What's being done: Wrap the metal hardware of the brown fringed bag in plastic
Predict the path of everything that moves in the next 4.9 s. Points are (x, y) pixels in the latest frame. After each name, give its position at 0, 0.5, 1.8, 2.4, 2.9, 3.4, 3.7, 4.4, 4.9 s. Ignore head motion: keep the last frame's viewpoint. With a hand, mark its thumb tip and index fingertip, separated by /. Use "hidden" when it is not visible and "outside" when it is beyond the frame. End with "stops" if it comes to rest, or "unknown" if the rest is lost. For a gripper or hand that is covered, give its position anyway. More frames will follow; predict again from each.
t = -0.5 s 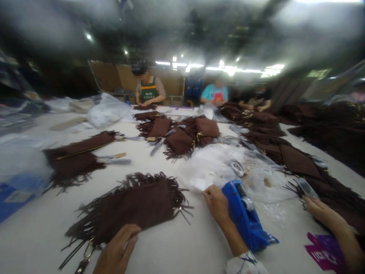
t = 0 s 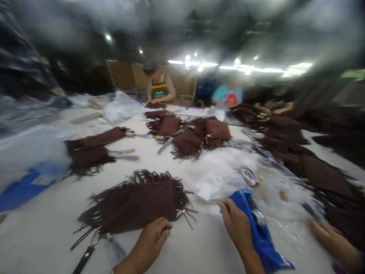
brown fringed bag with wrist strap: (139, 205) (129, 207) (132, 206) (139, 206) stops
small clear plastic sleeve: (205, 191) (205, 191) (205, 191) (205, 191) (209, 193) (215, 195) (202, 212) (128, 252) outside
left hand: (171, 230)/(174, 234) (63, 229)/(74, 223) unknown
right hand: (224, 206)/(223, 209) (149, 189)/(154, 191) (153, 185)/(156, 192) (237, 187)/(241, 184) (232, 188)/(235, 186) (221, 190)/(225, 194) (203, 211)/(207, 217) (135, 244)/(134, 252) outside

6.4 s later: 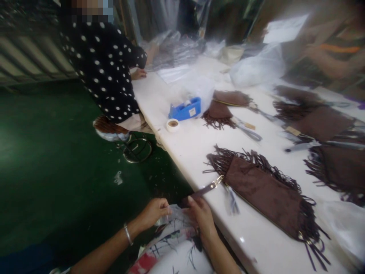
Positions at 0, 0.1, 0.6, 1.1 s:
right hand: (191, 197)/(191, 200) (190, 197)/(191, 203) (192, 199)/(193, 208) (192, 198)/(192, 206)

